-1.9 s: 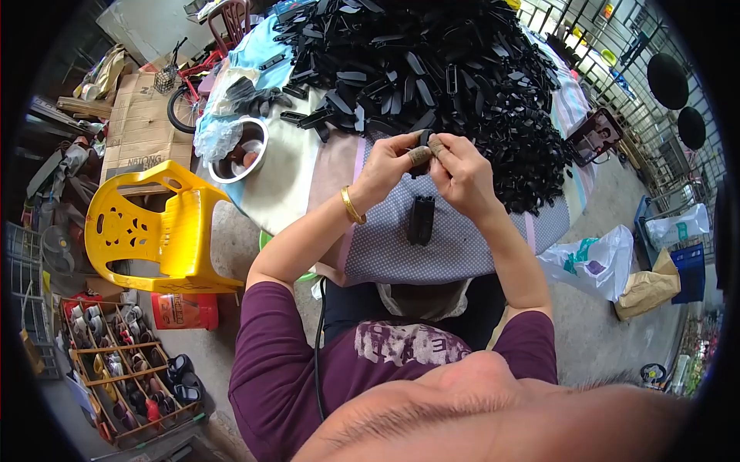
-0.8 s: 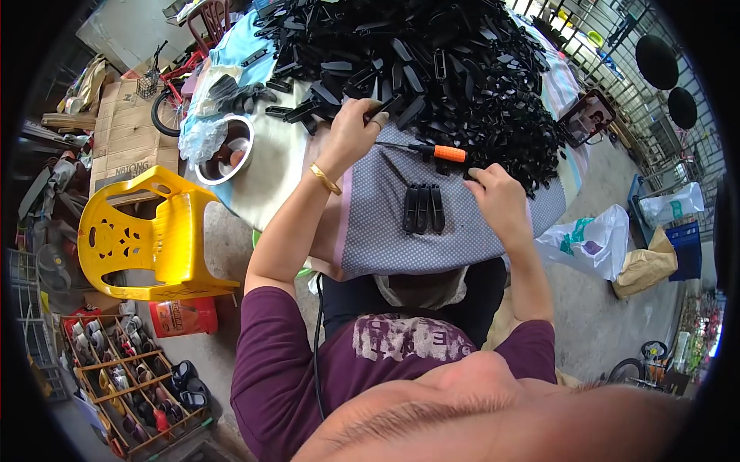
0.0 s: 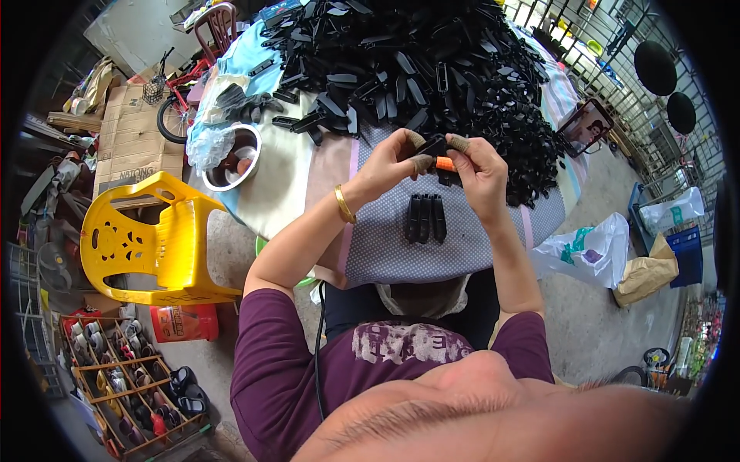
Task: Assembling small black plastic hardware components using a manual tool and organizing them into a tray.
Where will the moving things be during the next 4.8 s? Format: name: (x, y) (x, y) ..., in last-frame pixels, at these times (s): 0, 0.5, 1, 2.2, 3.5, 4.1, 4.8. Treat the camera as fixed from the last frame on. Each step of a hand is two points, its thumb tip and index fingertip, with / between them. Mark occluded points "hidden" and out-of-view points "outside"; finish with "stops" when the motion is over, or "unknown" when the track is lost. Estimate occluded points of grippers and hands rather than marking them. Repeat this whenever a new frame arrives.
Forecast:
black plastic shell: (429, 148) (422, 156) (426, 160) (448, 219) stops
black plastic shell: hidden hidden hidden (340, 108) (425, 162) (475, 178) (462, 220)
left hand: (428, 162)/(421, 150) (419, 149)/(430, 135) (425, 158)/(438, 144) (338, 121)/(338, 96) (420, 156)/(439, 140) (414, 149)/(419, 120) (399, 128)/(403, 123)
right hand: (447, 153)/(447, 138) (443, 152)/(447, 146) (440, 156)/(442, 145) (467, 197)/(472, 190) (441, 162)/(443, 148) (473, 193)/(481, 172) (488, 192)/(496, 188)

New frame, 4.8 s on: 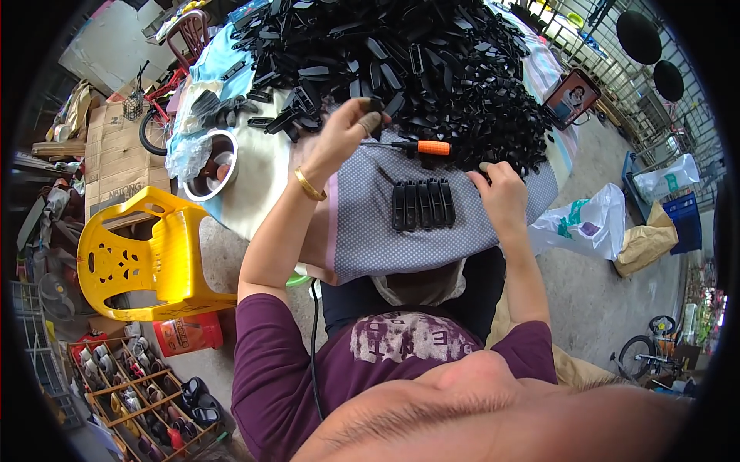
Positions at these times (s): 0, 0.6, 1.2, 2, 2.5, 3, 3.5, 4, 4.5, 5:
black plastic shell: (375, 117) (393, 144) (401, 144) (412, 162) (467, 173) (456, 202) stops
black plastic shell: hidden hidden hidden hidden hidden (312, 102) (374, 122) (390, 149) (397, 153) (412, 157)
left hand: (376, 116)/(380, 110) (397, 138)/(405, 129) (394, 136)/(413, 132) (414, 156)/(429, 148) (370, 124)/(380, 101) (302, 111)/(313, 96) (376, 117)/(382, 109) (398, 132)/(406, 124) (385, 126)/(408, 143) (407, 150)/(422, 135)
right hand: (475, 173)/(483, 168) (477, 164)/(481, 159) (476, 162)/(483, 157) (423, 160)/(426, 143) (468, 186)/(473, 160) (464, 202)/(466, 191) (477, 186)/(482, 178) (463, 147)/(463, 141) (427, 147)/(430, 141) (427, 156)/(429, 147)

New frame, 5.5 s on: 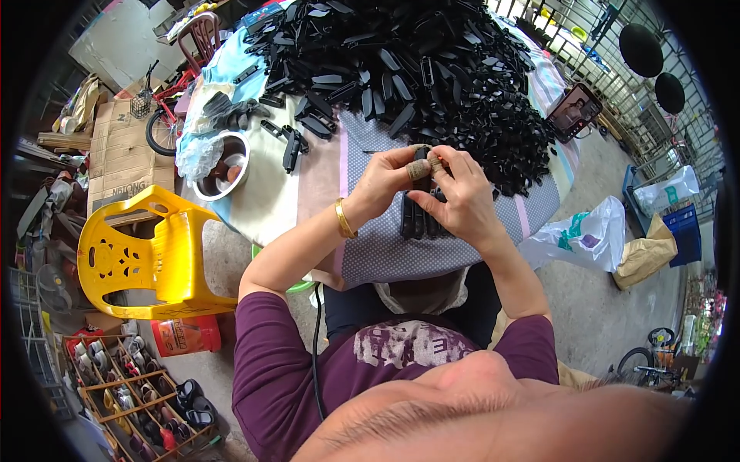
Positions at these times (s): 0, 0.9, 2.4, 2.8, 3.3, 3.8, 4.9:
black plastic shell: (422, 167) (472, 210) hidden hidden (474, 211) stops
black plastic shell: hidden (328, 121) (432, 171) (430, 178) (507, 211) (486, 212) (486, 212)
black plastic shell: hidden hidden (280, 154) (280, 154) (280, 154) (282, 146) (438, 164)
left hand: (424, 165)/(433, 155) (318, 124)/(324, 114) (424, 164)/(438, 159) (429, 174)/(442, 164) (358, 140)/(352, 120) (284, 159)/(277, 136) (444, 185)/(445, 150)
right hand: (427, 182)/(430, 157) (478, 212)/(479, 197) (445, 171)/(446, 157) (434, 190)/(441, 166) (502, 220)/(509, 198) (493, 201)/(494, 190) (451, 162)/(455, 154)

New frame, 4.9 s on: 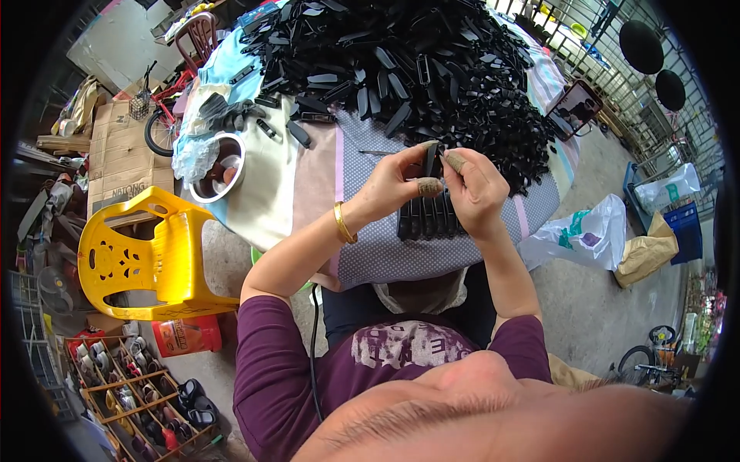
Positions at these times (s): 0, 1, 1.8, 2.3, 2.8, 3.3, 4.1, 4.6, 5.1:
black plastic shell: (430, 165) (501, 209) (494, 214) stops
black plastic shell: (397, 119) (397, 116) (394, 122) (425, 154) (420, 163) (433, 167) (427, 165) (498, 202) (499, 213)
black plastic shell: (299, 134) (299, 134) (299, 134) (299, 134) (299, 134) (299, 134) (299, 134) (299, 134) (289, 116)
left hand: (439, 185)/(440, 150) (391, 124)/(381, 107) (391, 123)/(398, 116) (425, 167)/(430, 148) (429, 180)/(429, 155) (434, 172)/(442, 147) (428, 169)/(439, 149) (426, 164)/(428, 132) (301, 125)/(284, 119)
right hand: (446, 162)/(449, 154) (502, 213)/(507, 193) (483, 178)/(490, 171) (482, 156)/(475, 144) (449, 151)/(436, 138) (451, 160)/(446, 151) (438, 173)/(442, 157) (492, 210)/(500, 184) (504, 204)/(506, 195)

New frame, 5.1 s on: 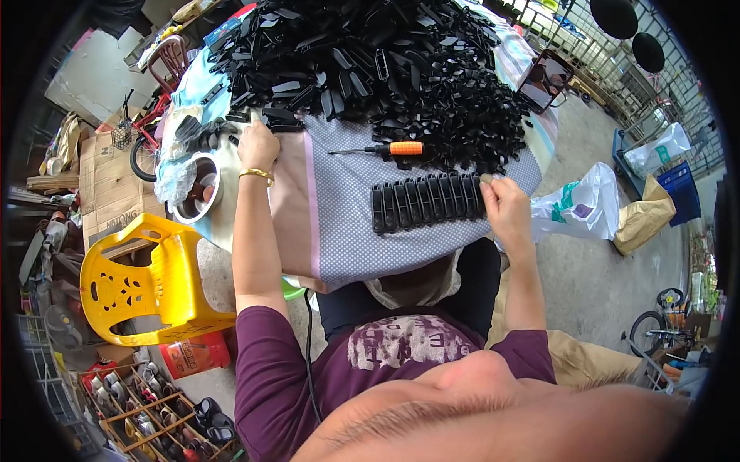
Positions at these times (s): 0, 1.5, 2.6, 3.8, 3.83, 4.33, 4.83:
black plastic shell: (261, 127) (380, 158) (483, 177) (489, 196) stops
black plastic shell: hidden hidden hidden (348, 121) (348, 122) (394, 145) (381, 153)
left hand: (275, 134)/(258, 130) (386, 148)/(397, 130) (377, 143)/(371, 113) (349, 121)/(350, 111) (353, 122)/(355, 111) (388, 150)/(395, 133) (370, 141)/(391, 126)
right hand: (483, 186)/(484, 177) (400, 158)/(396, 142) (483, 188)/(486, 163) (492, 152)/(490, 140) (483, 150)/(481, 139) (413, 133)/(416, 128) (402, 137)/(404, 131)

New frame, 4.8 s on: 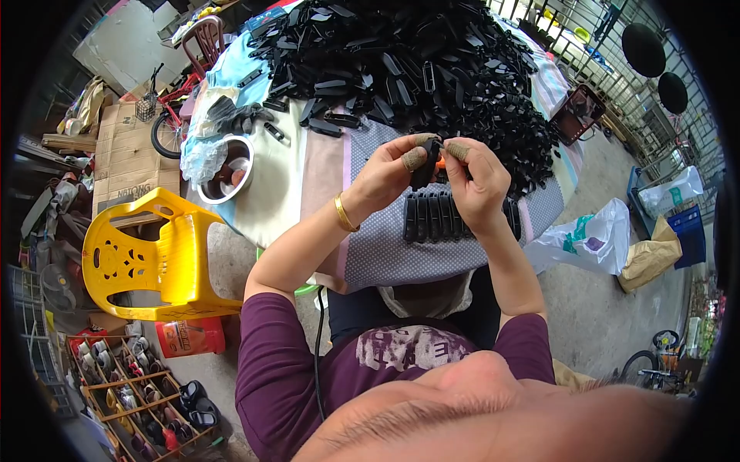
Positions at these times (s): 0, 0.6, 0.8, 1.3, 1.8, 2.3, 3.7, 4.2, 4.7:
black plastic shell: (424, 164) (425, 168) (433, 174) (537, 203) (524, 218) (524, 218) (524, 218) (524, 218) hidden
black plastic shell: hidden hidden hidden (401, 141) (392, 123) (397, 136) (429, 165) (428, 165) (391, 180)
left hand: (414, 151)/(434, 139) (418, 157)/(430, 144) (426, 164)/(439, 150) (407, 151)/(402, 125) (390, 131)/(387, 123) (406, 147)/(408, 131) (426, 158)/(438, 146) (427, 161)/(441, 147) (391, 174)/(401, 164)
right hand: (446, 152)/(450, 146) (428, 179)/(435, 158) (433, 190)/(440, 166) (532, 210)/(540, 190) (531, 204)/(534, 198) (535, 188)/(536, 178) (444, 156)/(445, 149) (441, 168)/(440, 154) (489, 170)/(490, 155)

